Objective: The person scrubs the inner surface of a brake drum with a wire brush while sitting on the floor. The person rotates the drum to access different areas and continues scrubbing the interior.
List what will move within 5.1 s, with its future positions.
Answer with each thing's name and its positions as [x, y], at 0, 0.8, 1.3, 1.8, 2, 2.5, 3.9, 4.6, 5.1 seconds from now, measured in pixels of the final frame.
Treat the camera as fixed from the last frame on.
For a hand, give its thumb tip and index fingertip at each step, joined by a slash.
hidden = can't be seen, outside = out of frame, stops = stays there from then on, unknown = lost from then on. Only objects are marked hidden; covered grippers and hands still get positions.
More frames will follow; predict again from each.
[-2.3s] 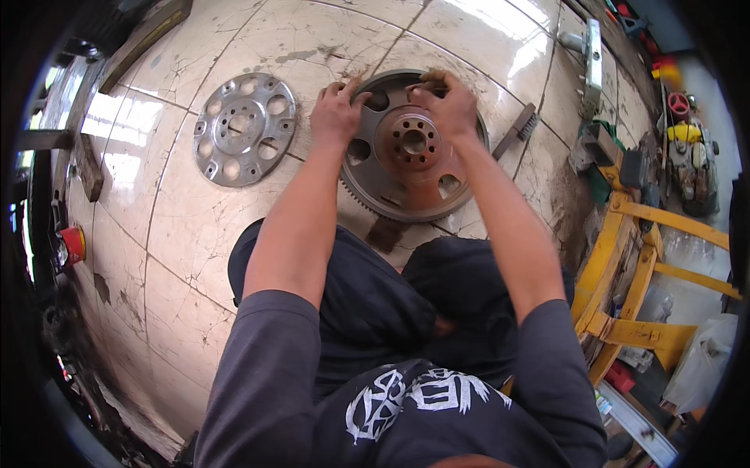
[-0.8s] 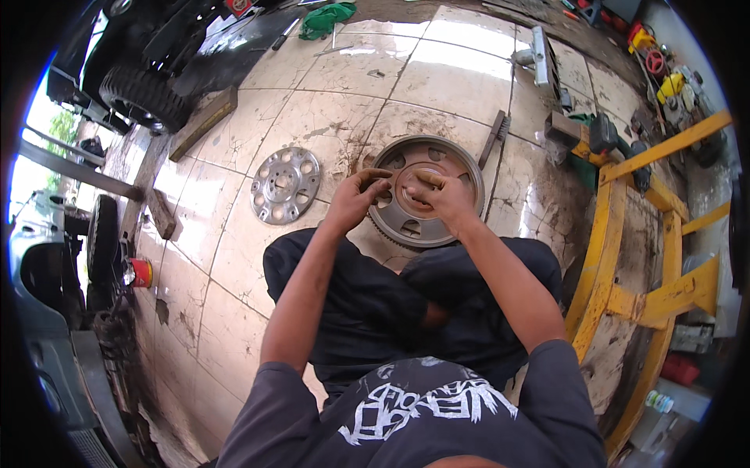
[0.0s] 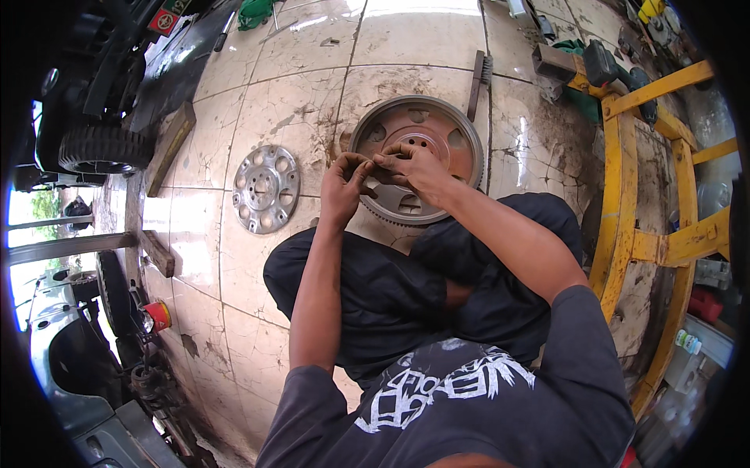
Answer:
rusty round metal drum with toothed rim: [415, 159] [415, 159] [415, 159] [430, 156] stops
small dark abrasive pad: [377, 167] [362, 183] [394, 172] [402, 192] [409, 198] [411, 203] [402, 191] [390, 183] [402, 204]
left hand: [370, 163]/[369, 160] [353, 170]/[354, 172] [397, 181]/[391, 169] [368, 136]/[363, 133] [364, 136]/[363, 133] [361, 135]/[362, 132] stops
right hand: [378, 155]/[374, 158] [367, 187]/[375, 175] [402, 188]/[395, 174] [410, 190]/[399, 187] [418, 194]/[404, 193] [412, 195]/[406, 193] [403, 188]/[400, 183] [394, 185]/[391, 181] [397, 199]/[397, 192]

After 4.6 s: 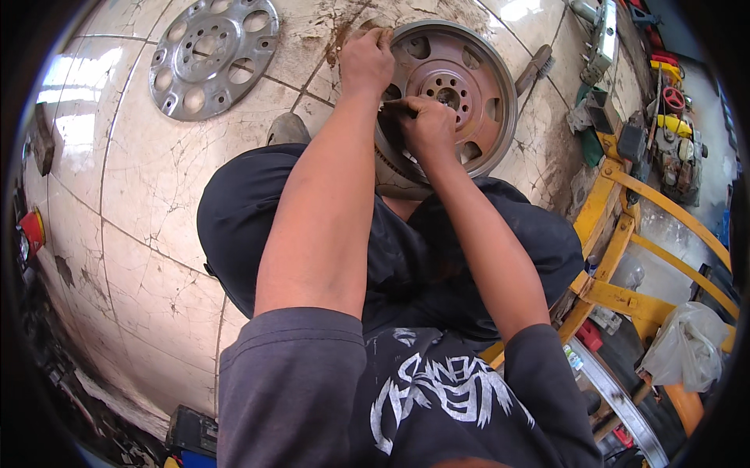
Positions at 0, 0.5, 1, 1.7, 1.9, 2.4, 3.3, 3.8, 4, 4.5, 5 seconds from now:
small dark abrasive pad: [393, 111] [397, 144] [386, 114] [378, 106] [377, 123] [382, 112] [396, 136] [398, 112] [410, 127] [415, 88] [411, 109]
left hand: [388, 33]/[384, 32] [385, 33]/[380, 32] [386, 33]/[380, 33] [376, 32]/[371, 36] [374, 26]/[367, 30] [380, 26]/[372, 30] stops
right hand: [398, 117]/[394, 110] [395, 135]/[394, 126] [384, 120]/[386, 110] [379, 117]/[385, 109] [377, 116]/[384, 109] [384, 120]/[390, 113] [392, 133]/[399, 127] [394, 116]/[403, 113] [412, 124]/[414, 118] [416, 92]/[420, 90] [415, 103]/[417, 99]

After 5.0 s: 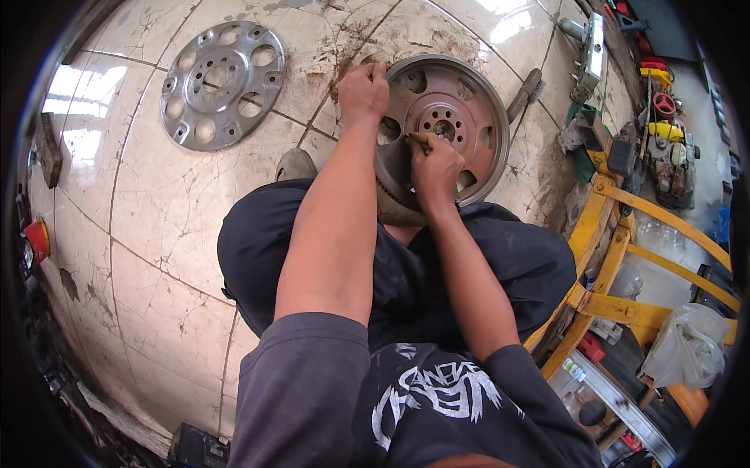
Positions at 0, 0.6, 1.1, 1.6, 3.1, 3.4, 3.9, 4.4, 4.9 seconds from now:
small dark abrasive pad: [411, 140] [415, 116] [408, 133] [414, 105] [421, 89] [419, 94] [421, 91] [418, 95] [419, 111]
right hand: [414, 134]/[416, 130] [415, 120]/[417, 117] [411, 125]/[414, 121] [416, 113]/[417, 104] [421, 98]/[418, 89] [422, 104]/[417, 92] [419, 101]/[416, 90] [417, 107]/[416, 98] [420, 113]/[422, 105]

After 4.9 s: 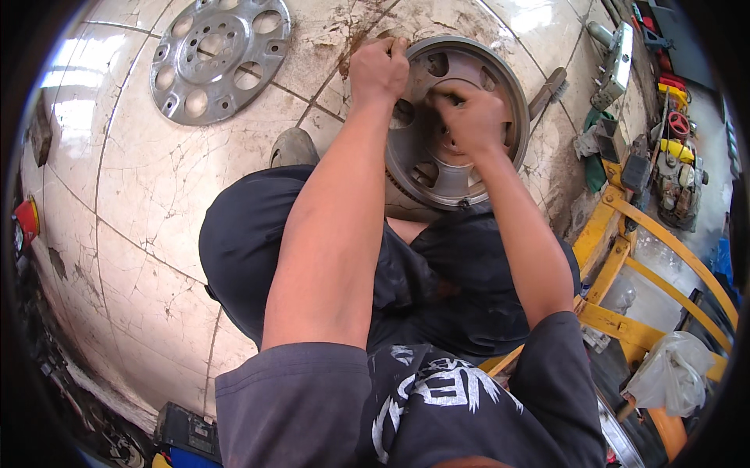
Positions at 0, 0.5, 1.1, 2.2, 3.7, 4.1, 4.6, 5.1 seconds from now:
small dark abrasive pad: [435, 96] [445, 89] [440, 92] [422, 94] [428, 91] [433, 83] [424, 71] [433, 70]
right hand: [436, 97]/[438, 90] [447, 83]/[442, 79] [442, 87]/[439, 81] [429, 93]/[427, 82] [434, 97]/[430, 86] [435, 91]/[430, 79] [436, 81]/[433, 72] [438, 79]/[435, 68]

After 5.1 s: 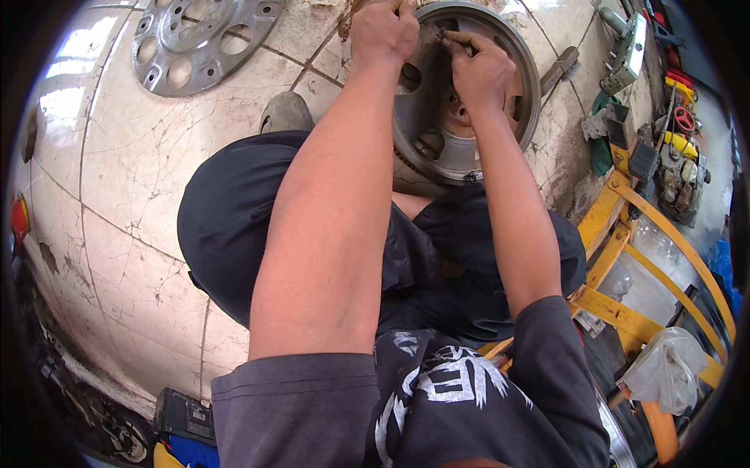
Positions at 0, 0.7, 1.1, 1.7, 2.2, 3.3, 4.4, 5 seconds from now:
small dark abrasive pad: [441, 37] [438, 45] [426, 62] [437, 48] [424, 58] [418, 66] stops
right hand: [445, 46]/[443, 35] [441, 54]/[438, 45] [435, 56]/[429, 47] [443, 53]/[438, 42] [434, 63]/[428, 48] [429, 73]/[422, 62] stops

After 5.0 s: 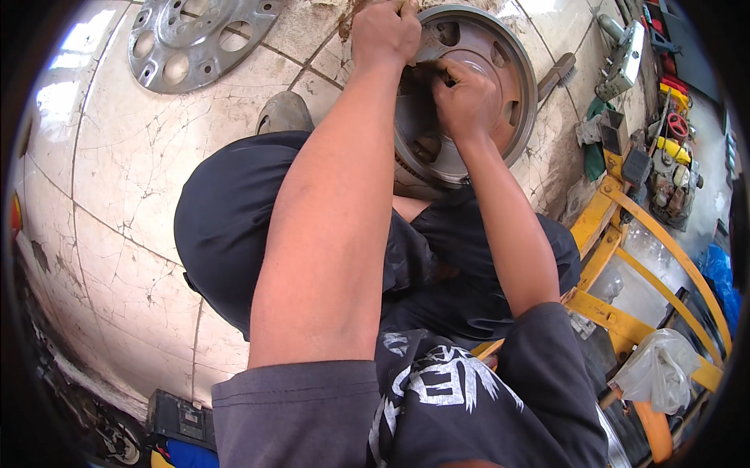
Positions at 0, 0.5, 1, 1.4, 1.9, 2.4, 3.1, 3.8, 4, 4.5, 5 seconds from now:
small dark abrasive pad: [423, 69] [430, 73] [427, 80] [438, 52] [444, 45] [440, 53] [429, 66] [437, 44] [437, 39] [435, 34] [416, 44]
left hand: outside/[401, 4] outside/[407, 5] outside/[403, 4] outside/[402, 3] outside/[404, 3] outside/[404, 3] [405, 2]/[402, 5] outside/[403, 3] outside/[401, 4] [402, 0]/[397, 7] [417, 13]/[397, 10]
right hand: [433, 77]/[428, 65] [442, 70]/[441, 61] [435, 78]/[435, 66] [439, 61]/[438, 50] [442, 52]/[441, 39] [436, 58]/[436, 47] [438, 62]/[439, 52] [445, 49]/[442, 35] [438, 52]/[433, 36] [436, 47]/[433, 33] [419, 50]/[417, 36]

